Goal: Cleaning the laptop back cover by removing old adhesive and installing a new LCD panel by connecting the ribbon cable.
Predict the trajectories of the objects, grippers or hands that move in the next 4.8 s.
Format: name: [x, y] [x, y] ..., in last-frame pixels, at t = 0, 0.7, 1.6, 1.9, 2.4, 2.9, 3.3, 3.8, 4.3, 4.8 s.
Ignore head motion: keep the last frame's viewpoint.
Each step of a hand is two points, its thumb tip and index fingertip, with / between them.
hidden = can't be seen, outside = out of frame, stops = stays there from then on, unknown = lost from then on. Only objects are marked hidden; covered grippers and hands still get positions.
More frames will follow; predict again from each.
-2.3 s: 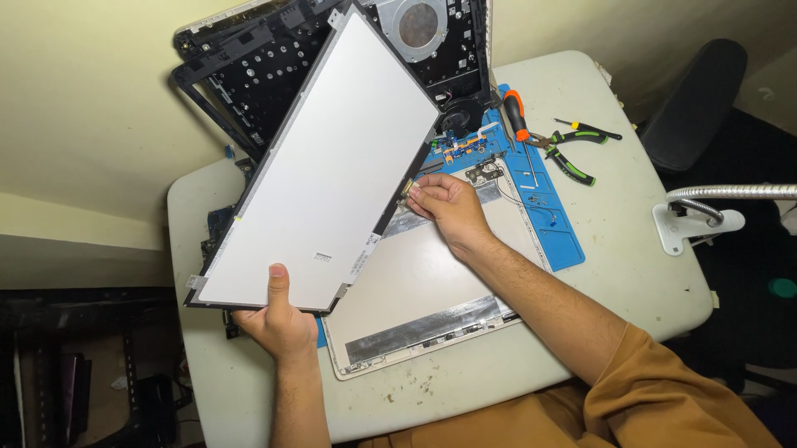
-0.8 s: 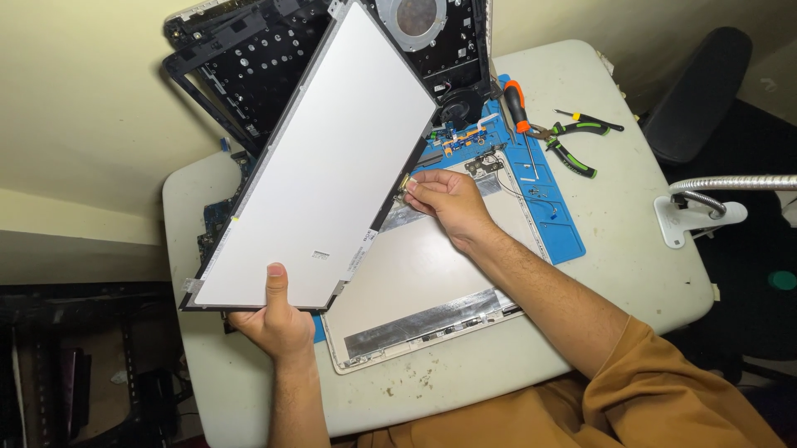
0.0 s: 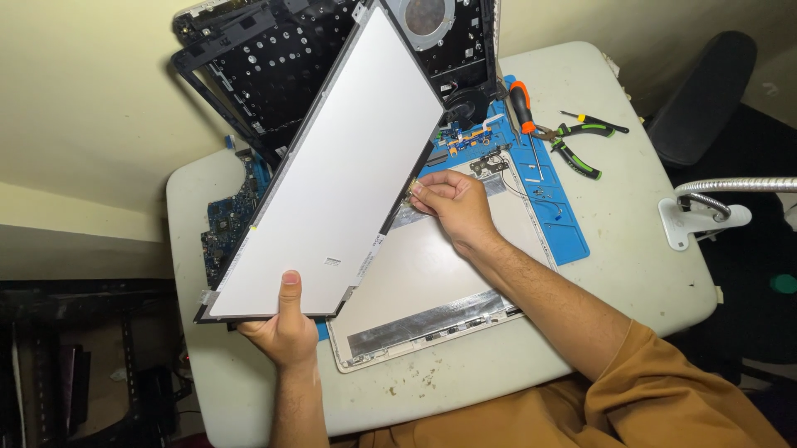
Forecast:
laptop LCD panel: [331, 180] [329, 175] [326, 179] [325, 181] [325, 182] [321, 177] [330, 170] [338, 162] [385, 199] [447, 281]
thin display ribbon cable: [415, 193] [416, 195] [418, 202] [419, 202] [418, 204] [410, 202] [422, 192] [418, 195] [397, 199] [377, 204]
left hand: [293, 271]/[247, 256] [290, 265]/[240, 255] [280, 253]/[237, 237] [278, 255]/[234, 234] [277, 255]/[234, 234] [270, 256]/[228, 237] [271, 244]/[233, 224] [279, 235]/[252, 217] [303, 263]/[278, 259] [346, 318]/[361, 317]
right hand: [415, 186]/[419, 181] [418, 188]/[425, 159] [424, 189]/[420, 190] [427, 190]/[420, 192] [420, 188]/[424, 200] [413, 189]/[436, 171] [409, 196]/[414, 174] [414, 177]/[416, 173] [515, 171]/[492, 175] [530, 205]/[511, 181]

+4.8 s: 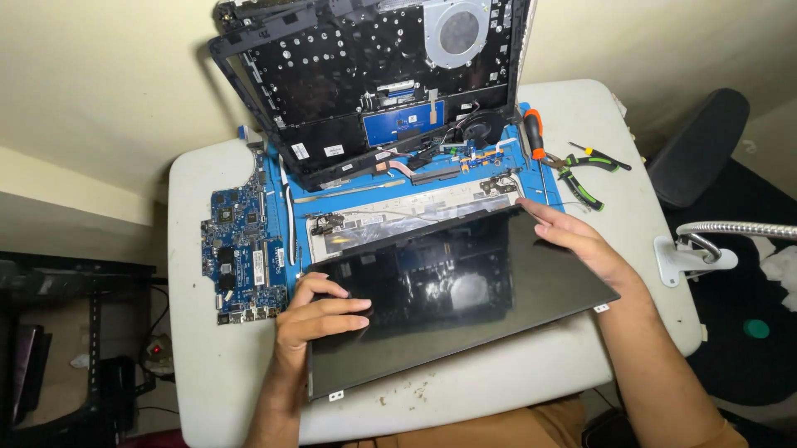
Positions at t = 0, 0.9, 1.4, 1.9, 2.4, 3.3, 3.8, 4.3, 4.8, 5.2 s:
laptop LCD panel: [451, 292] [441, 292] [436, 292] [438, 294] [436, 295] [435, 288] stops
thin display ribbon cable: [396, 215] [396, 215] [396, 215] [385, 205] stops
left hand: [352, 320]/[367, 320] [314, 337]/[348, 314] [316, 341]/[352, 320] [314, 340]/[351, 320] [318, 337]/[350, 321] [323, 348]/[352, 312] [354, 313]/[343, 288] [360, 245]/[365, 230] [353, 224]/[367, 210] [356, 224]/[369, 213]
right hand: [538, 226]/[519, 201] [526, 257]/[532, 233] [431, 236]/[437, 222] [397, 213]/[390, 203] [397, 202]/[390, 203] [389, 209]/[386, 204] [388, 206]/[391, 204] [393, 207]/[388, 203] stops

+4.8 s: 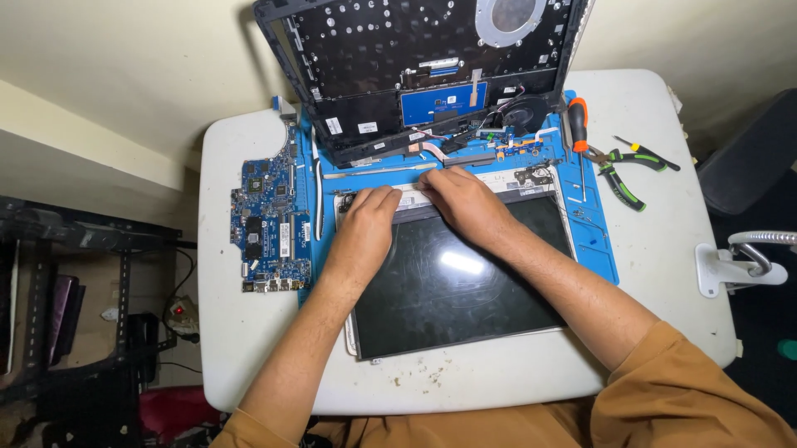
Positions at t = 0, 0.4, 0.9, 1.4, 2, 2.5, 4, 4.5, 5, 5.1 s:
thin display ribbon cable: [415, 187] [413, 188] [419, 187] [420, 187] [427, 187] [430, 187] [451, 186] [428, 188] stops
left hand: [384, 206]/[400, 194] [387, 206]/[400, 197] [398, 194]/[402, 191] [398, 193]/[401, 192] [398, 192]/[410, 190] [406, 190]/[416, 194] [428, 185]/[430, 182] [408, 355]/[387, 314] [404, 356]/[386, 318] [400, 352]/[386, 318]
right hand: [427, 192]/[421, 187] [426, 193]/[420, 182] [432, 192]/[426, 167] [430, 190]/[423, 172] [444, 193]/[444, 169] [450, 193]/[447, 184] [475, 182]/[478, 177] [519, 337]/[525, 255] [510, 336]/[530, 259] [510, 335]/[532, 257]

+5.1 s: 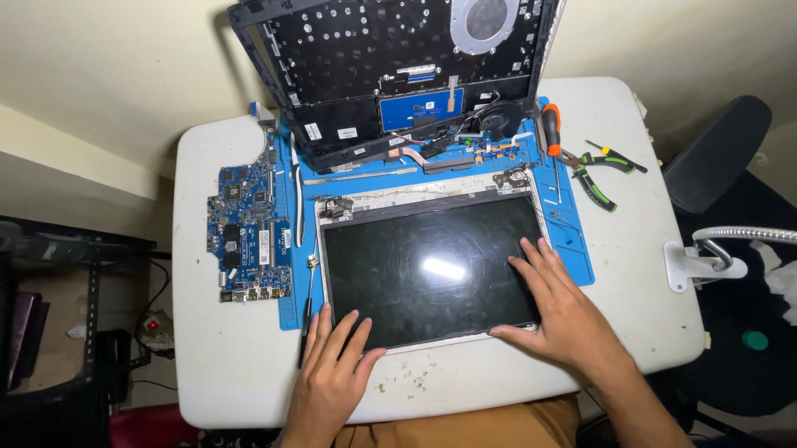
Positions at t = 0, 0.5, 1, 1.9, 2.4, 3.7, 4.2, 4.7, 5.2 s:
left hand: [384, 356]/[370, 323] [371, 340]/[364, 325] [346, 343]/[340, 335] [386, 298]/[369, 272] [404, 277]/[373, 236] [407, 282]/[386, 233] [405, 280]/[386, 231] [426, 283]/[421, 239] [520, 365]/[524, 318]
right hand: [493, 335]/[511, 258] [492, 336]/[506, 263] [493, 335]/[503, 273] [481, 300]/[487, 253] [457, 275]/[465, 210] [492, 270]/[488, 230] [468, 265]/[481, 202] [440, 300]/[425, 249] [492, 258]/[480, 226]

